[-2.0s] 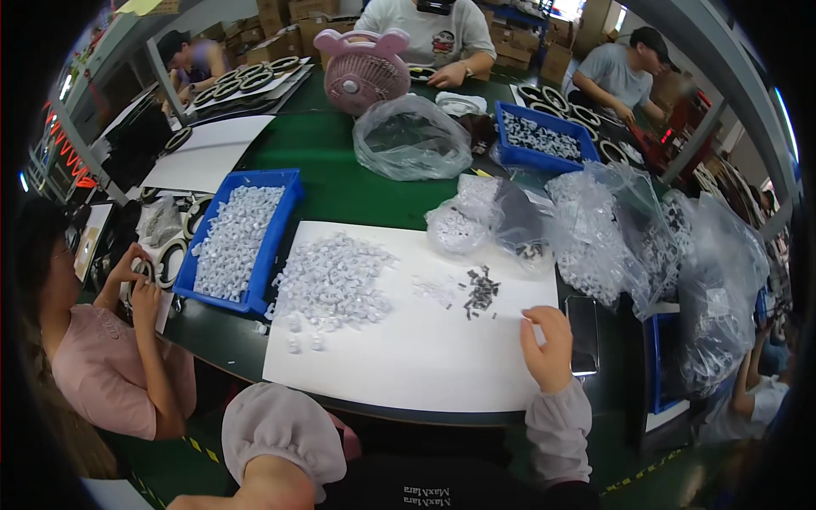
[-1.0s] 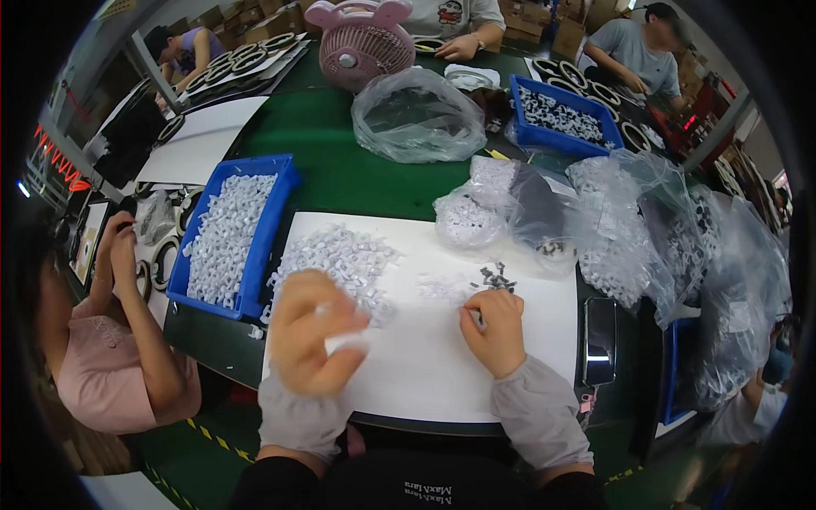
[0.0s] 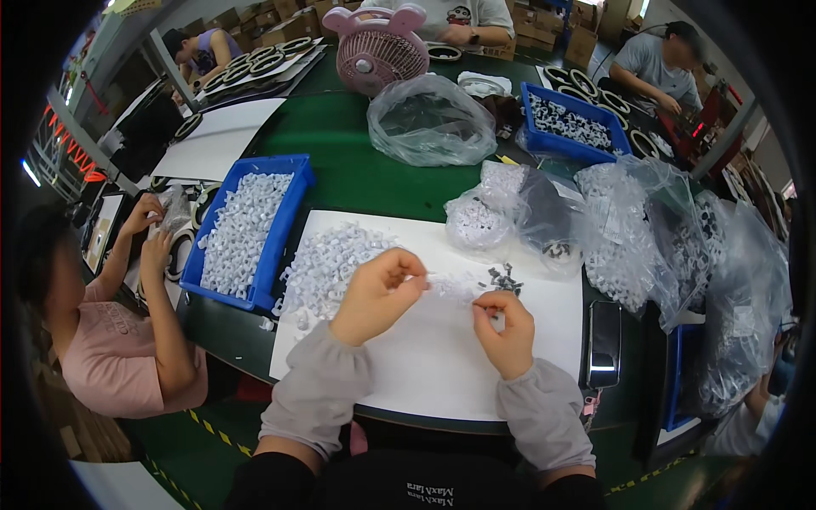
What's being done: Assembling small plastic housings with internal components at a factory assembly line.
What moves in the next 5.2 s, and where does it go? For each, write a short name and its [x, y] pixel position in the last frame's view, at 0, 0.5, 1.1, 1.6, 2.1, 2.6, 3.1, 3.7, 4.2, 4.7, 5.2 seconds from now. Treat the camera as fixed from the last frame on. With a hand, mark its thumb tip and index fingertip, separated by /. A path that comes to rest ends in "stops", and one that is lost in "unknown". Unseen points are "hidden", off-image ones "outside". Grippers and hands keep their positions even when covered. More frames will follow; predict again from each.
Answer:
small white plastic housing: [416, 280] [454, 288] [474, 304] [465, 296] [420, 270] [408, 254] [455, 297] [448, 294] hidden hidden hidden
left hand: [427, 288]/[425, 276] [447, 292]/[455, 277] [457, 305]/[471, 299] [450, 297]/[458, 295] [414, 279]/[423, 269] [390, 254]/[411, 251] [448, 313]/[449, 295] [447, 306]/[441, 287] [269, 238]/[254, 229] [384, 304]/[386, 298] [441, 278]/[441, 272]
right hand: [477, 312]/[481, 306] [484, 311]/[489, 304] [476, 318]/[482, 308] [467, 330]/[464, 304] [447, 312]/[439, 281] [440, 312]/[436, 307] [464, 312]/[465, 301] [462, 306]/[480, 302] [487, 294]/[492, 291] [507, 286]/[509, 282] [488, 309]/[487, 306]

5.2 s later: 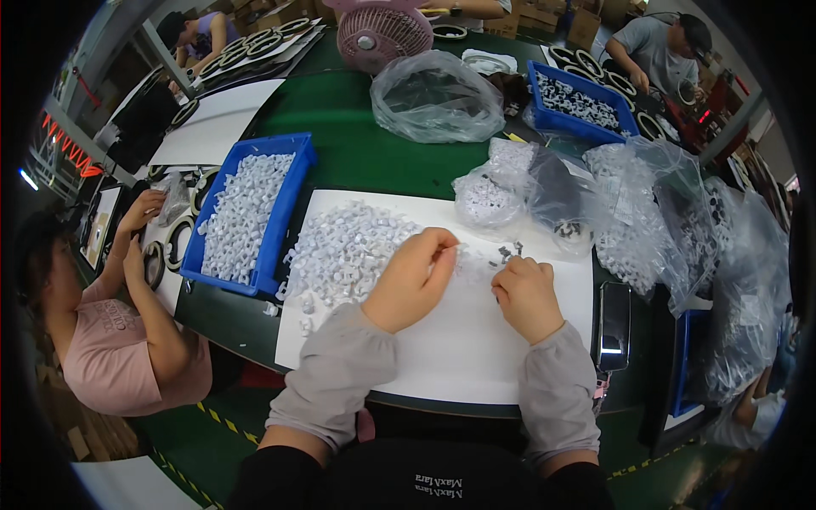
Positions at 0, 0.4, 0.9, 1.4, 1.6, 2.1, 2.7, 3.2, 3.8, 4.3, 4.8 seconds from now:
small white plastic housing: hidden [464, 264] [467, 285] [478, 276] [482, 279] [482, 282] [483, 279] [392, 227] [361, 222] [414, 257] [443, 276]
left hand: [452, 256]/[452, 250] [470, 271]/[472, 261] [483, 283]/[477, 285] [464, 264]/[478, 268] [466, 270]/[477, 278] [465, 275]/[478, 280] [473, 286]/[475, 283] [363, 217]/[399, 225] [333, 215]/[360, 222] [391, 249]/[413, 257] [433, 281]/[440, 279]
right hand: [498, 289]/[496, 286] [509, 301]/[510, 298] [510, 282]/[514, 276] [492, 292]/[498, 282] [488, 294]/[493, 287] [486, 302]/[489, 285] [474, 308]/[482, 284] [483, 285]/[494, 265] [432, 285]/[427, 282] [443, 289]/[443, 281] [446, 289]/[453, 281]

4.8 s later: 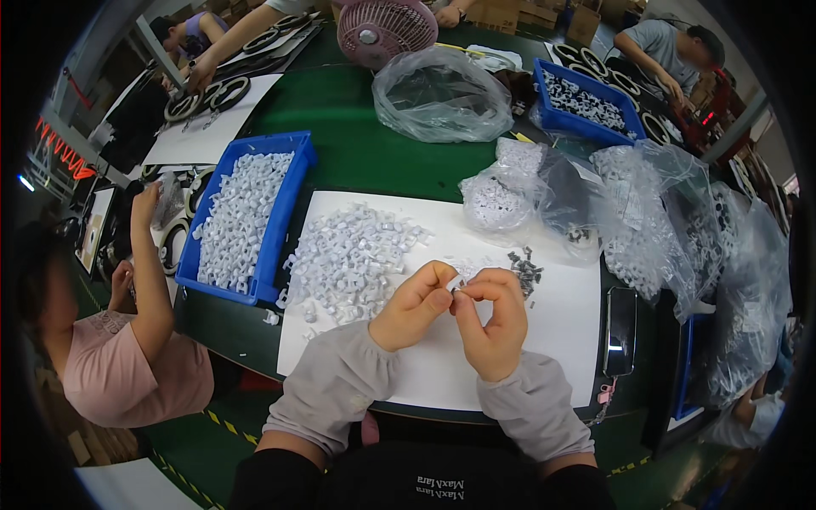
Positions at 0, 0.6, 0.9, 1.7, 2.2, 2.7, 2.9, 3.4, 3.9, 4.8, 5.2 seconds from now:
small white plastic housing: [455, 284] [413, 255] hidden hidden hidden hidden hidden hidden hidden hidden hidden
left hand: [445, 290]/[451, 287] [411, 268]/[403, 260] [219, 239]/[202, 216] unknown
right hand: [458, 299]/[466, 291] [467, 297]/[468, 279] [514, 283]/[512, 275] [529, 273]/[530, 265] [495, 257]/[498, 245] [465, 187]/[463, 189] [464, 186]/[461, 186] [524, 271]/[525, 264] [515, 278]/[519, 272] stops

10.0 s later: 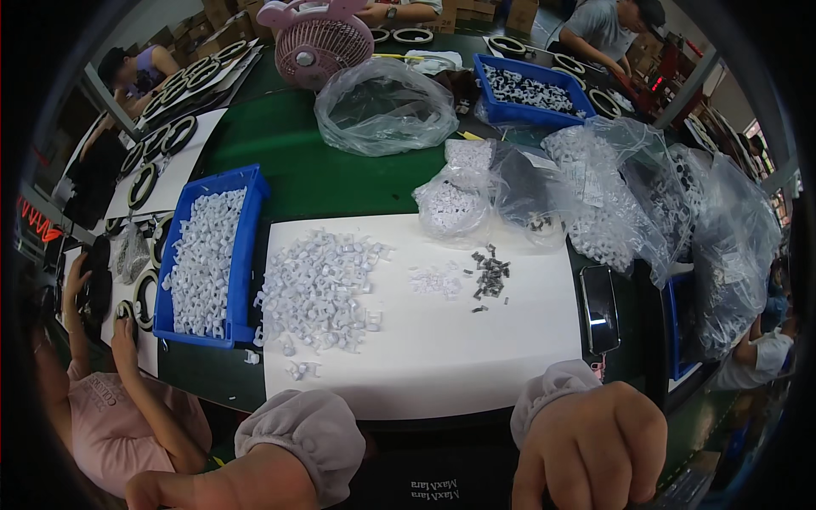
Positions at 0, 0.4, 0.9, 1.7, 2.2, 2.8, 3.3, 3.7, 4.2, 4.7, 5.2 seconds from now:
small white plastic housing: hidden hidden hidden hidden hidden [458, 303] [450, 298] [437, 297] [405, 271] [433, 292] [445, 302]
right hand: [651, 501]/[651, 503] [588, 404]/[584, 385] [528, 345]/[527, 332] [499, 321]/[502, 309] [492, 305]/[497, 295] [473, 316]/[480, 307] [459, 330]/[457, 306] [465, 330]/[445, 305] [460, 303]/[458, 301] [463, 306]/[459, 300] [459, 311]/[466, 307]

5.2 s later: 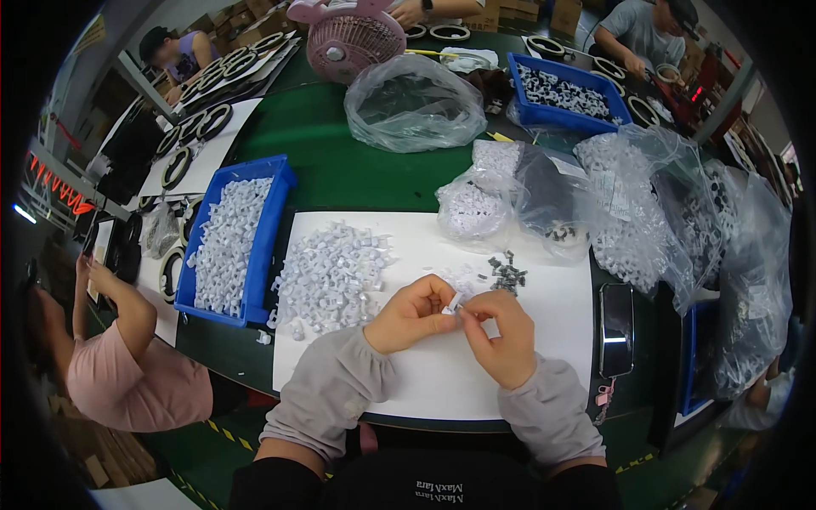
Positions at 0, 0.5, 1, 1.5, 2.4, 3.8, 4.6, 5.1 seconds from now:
small white plastic housing: [453, 305] [290, 225] hidden hidden hidden hidden hidden hidden
left hand: [454, 326]/[451, 305] [301, 242]/[285, 231] [305, 251]/[368, 222] [475, 234]/[695, 236] [658, 112]/[723, 170] [664, 112]/[718, 183] [681, 155]/[724, 225] [670, 136]/[717, 207]
right hand: [466, 315]/[472, 312] [482, 293]/[497, 296] [467, 366]/[467, 358] [633, 381]/[636, 371] [593, 406]/[598, 387] [606, 396]/[610, 381] [599, 406]/[605, 387] [599, 410]/[604, 391]

